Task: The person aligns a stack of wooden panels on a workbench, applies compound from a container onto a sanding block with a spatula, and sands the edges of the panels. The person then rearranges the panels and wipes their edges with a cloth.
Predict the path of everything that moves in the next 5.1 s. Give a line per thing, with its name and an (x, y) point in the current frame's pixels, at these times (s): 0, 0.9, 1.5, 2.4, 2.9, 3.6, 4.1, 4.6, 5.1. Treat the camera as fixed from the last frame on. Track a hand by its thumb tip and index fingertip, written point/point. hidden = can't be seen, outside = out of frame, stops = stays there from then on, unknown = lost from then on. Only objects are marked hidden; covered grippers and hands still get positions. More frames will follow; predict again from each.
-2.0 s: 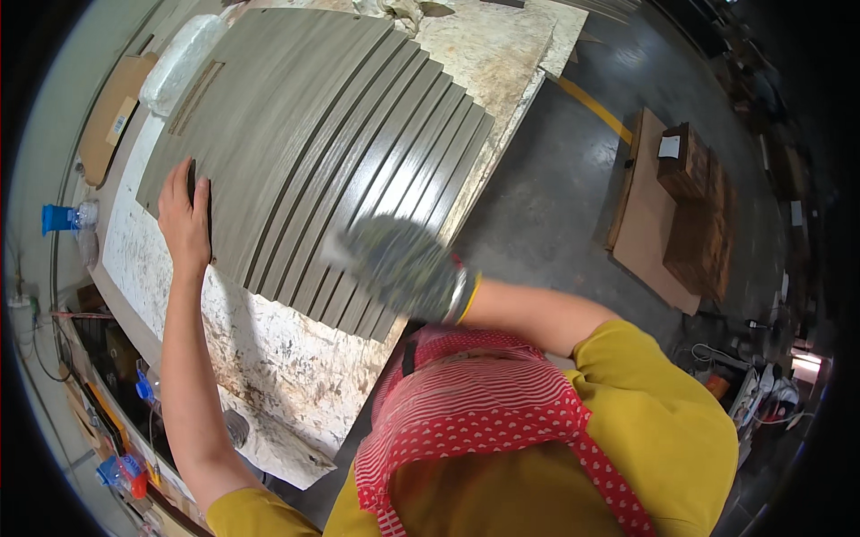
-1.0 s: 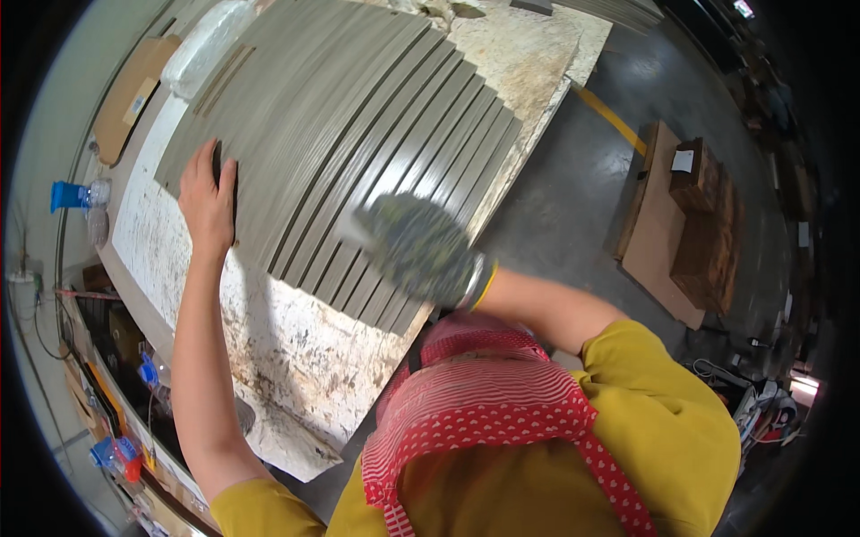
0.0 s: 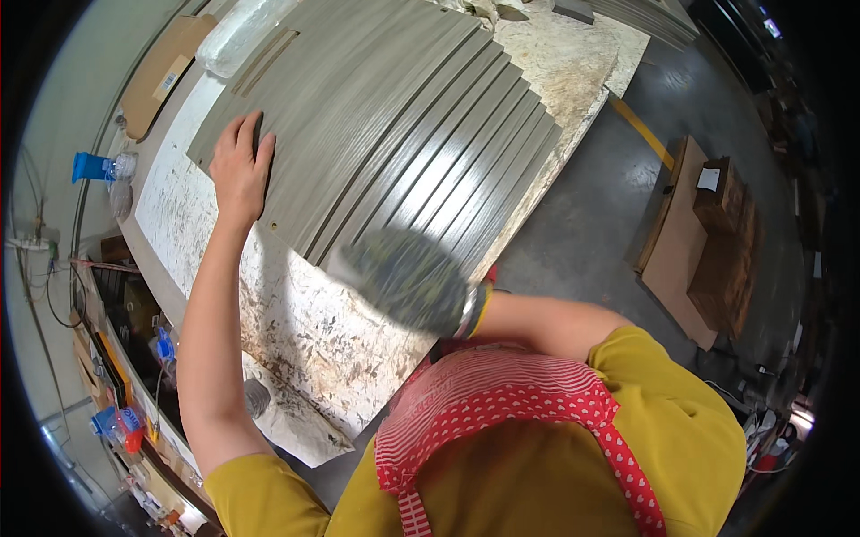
small grey sanding block: (343, 264) (351, 210) (497, 21) (550, 172) (505, 224) (432, 314) (304, 244) hidden hidden
right hand: (361, 282)/(351, 253) (378, 247)/(352, 202) (494, 28)/(507, 12) (548, 183)/(552, 161) (513, 232)/(514, 203) (445, 334)/(438, 294) (323, 278)/(318, 240) (266, 372)/(254, 363) (484, 95)/(474, 70)

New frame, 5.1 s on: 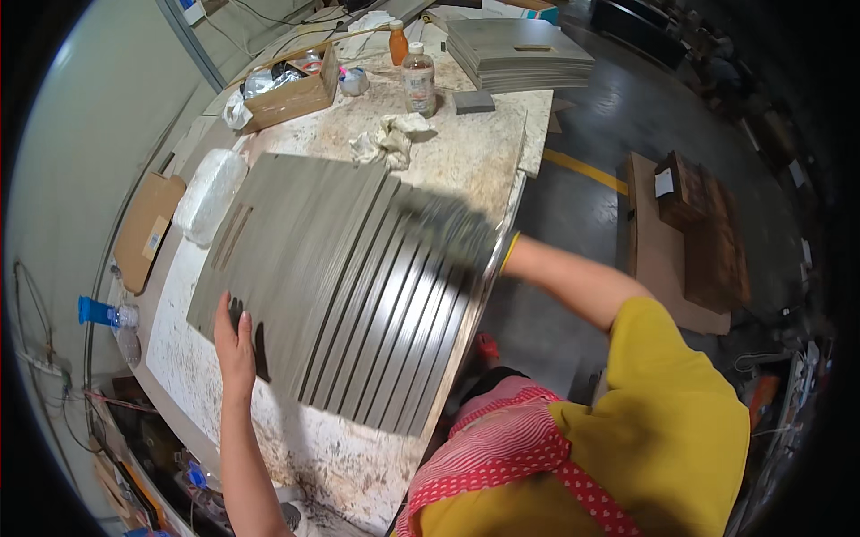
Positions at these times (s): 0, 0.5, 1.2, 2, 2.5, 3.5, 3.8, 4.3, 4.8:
stained white cloth: (391, 140) (366, 162) (433, 156) (298, 352) (313, 366) (428, 190) (460, 184) (376, 329) (380, 331)
left hand: (243, 315)/(227, 293) (255, 312)/(239, 289) (263, 295)/(247, 274) (265, 283)/(247, 265) (263, 290)/(247, 271) (256, 304)/(245, 280) (256, 299)/(245, 276) (261, 287)/(249, 267) (261, 287)/(249, 269)
right hand: (407, 231)/(396, 207) (374, 170)/(376, 147) (424, 165)/(412, 151) (305, 382)/(295, 350) (345, 407)/(309, 390) (433, 206)/(418, 193) (449, 178)/(444, 163) (398, 372)/(364, 358) (408, 323)/(393, 317)

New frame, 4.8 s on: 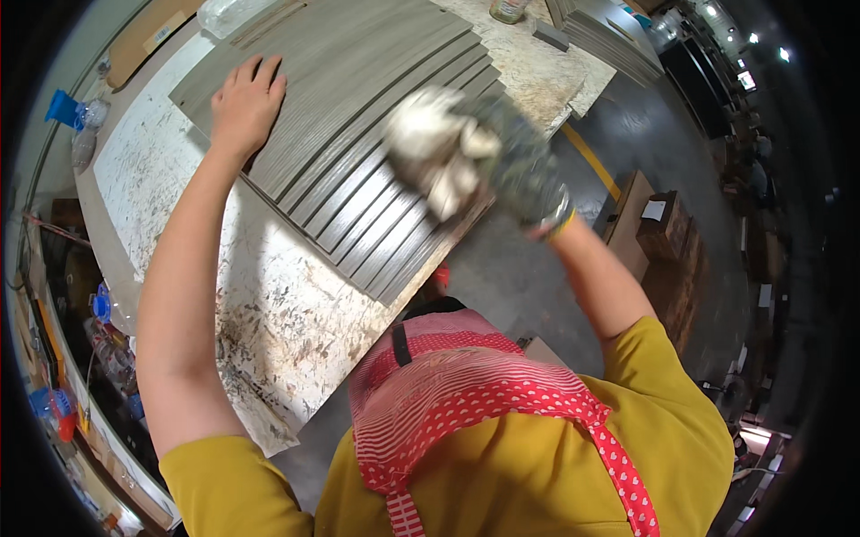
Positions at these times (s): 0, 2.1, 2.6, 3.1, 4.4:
stained white cloth: (438, 145) (458, 155) (421, 194) (402, 212) (473, 176)
right hand: (464, 155)/(448, 144) (448, 203)/(428, 175) (398, 248)/(380, 218) (413, 255)/(396, 225) (439, 208)/(434, 199)

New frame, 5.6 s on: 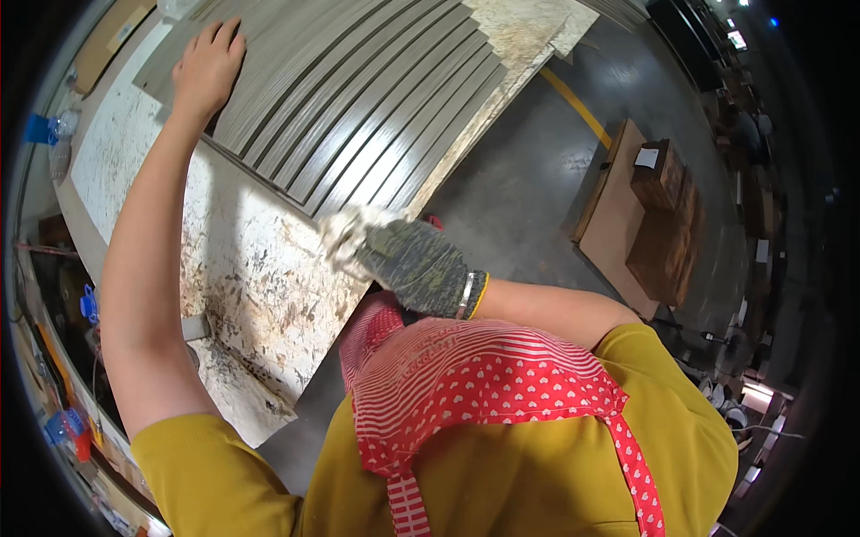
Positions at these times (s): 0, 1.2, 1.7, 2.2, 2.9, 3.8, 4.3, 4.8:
stained white cloth: (356, 238) (480, 69) (536, 56) (474, 111) (444, 218) (479, 114) (523, 66) (522, 21)
left hand: (236, 39)/(232, 19) (215, 56)/(214, 34) (218, 52)/(217, 30) (225, 47)/(223, 26) (227, 43)/(223, 22) (226, 47)/(224, 25) (212, 60)/(214, 37) (221, 57)/(220, 36)
right hand: (377, 268)/(364, 248) (499, 100)/(492, 83) (540, 69)/(538, 49) (472, 143)/(461, 122) (462, 226)/(437, 217) (468, 145)/(460, 135) (516, 93)/(503, 70) (525, 29)/(524, 4)

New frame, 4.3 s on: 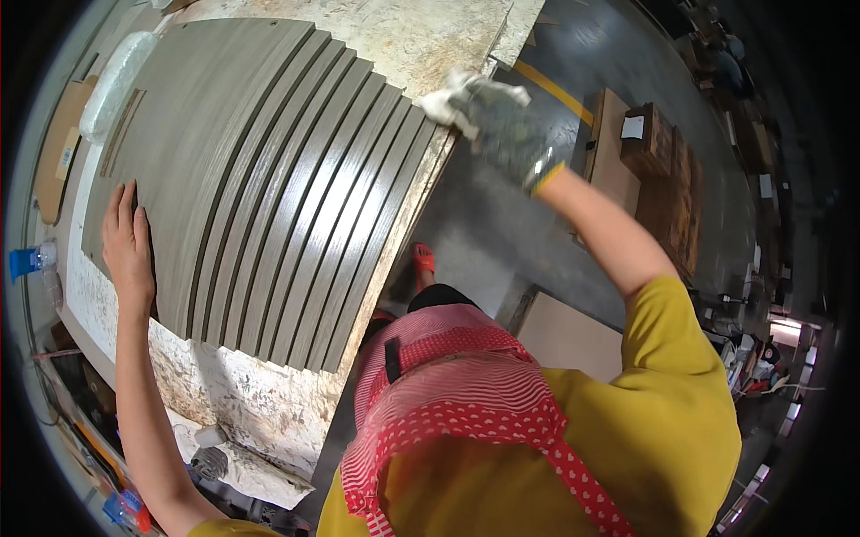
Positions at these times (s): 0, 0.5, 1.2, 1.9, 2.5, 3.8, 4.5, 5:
stained white cloth: (464, 102) (451, 44) (444, 48) stops
stack of grey wooden panels: (255, 188) (255, 188) (263, 202) (299, 221) (275, 215) (279, 187) (273, 226) (245, 251)
left hand: (133, 213)/(126, 184) (139, 207)/(131, 181) (79, 174)/(80, 184) (142, 181)/(168, 209) (142, 175)/(175, 197) (196, 346)/(226, 310) (109, 295)/(137, 263) (127, 294)/(146, 276)
right hand: (464, 134)/(442, 110) (459, 50)/(452, 16) (192, 49)/(180, 41) (256, 56)/(230, 62) (452, 92)/(444, 104) (264, 91)/(261, 92) (201, 73)/(201, 88) (220, 100)/(225, 115)

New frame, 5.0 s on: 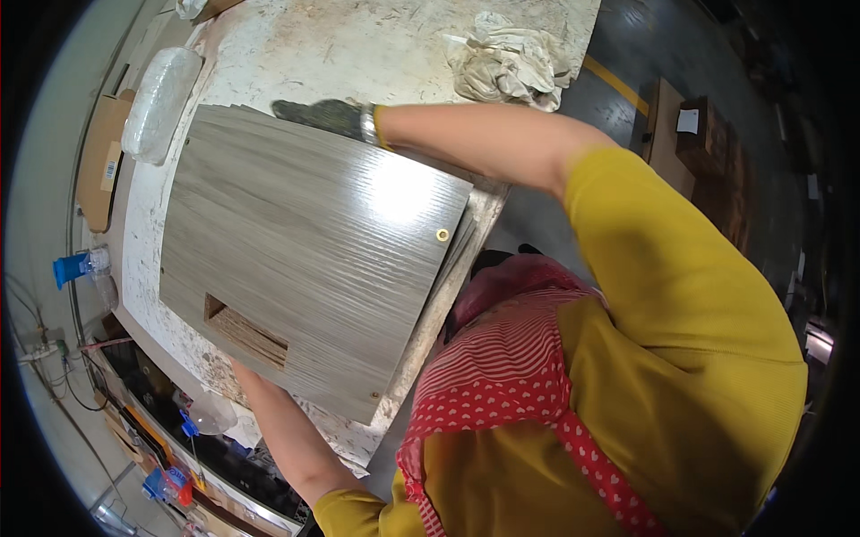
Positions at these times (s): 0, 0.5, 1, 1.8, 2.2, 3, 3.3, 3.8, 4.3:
stack of grey wooden panels: (312, 248) (314, 242) (328, 247) (325, 273) (323, 268) (321, 264) (318, 259) (319, 251) (318, 248)
left hand: (196, 299)/(214, 279) (241, 309)/(255, 289) (306, 359)/(310, 336) (353, 396)/(314, 382) (381, 387)/(313, 393) (361, 383)/(307, 378) (375, 378)/(317, 376) (375, 374)/(326, 377) (377, 373)/(345, 370)
right hand: (284, 122)/(289, 130) (372, 138)/(345, 147) (407, 175)/(372, 142) (455, 193)/(432, 142) (460, 202)/(426, 139) (448, 196)/(416, 139) (468, 207)/(433, 149) (461, 205)/(437, 157) (466, 207)/(448, 167)

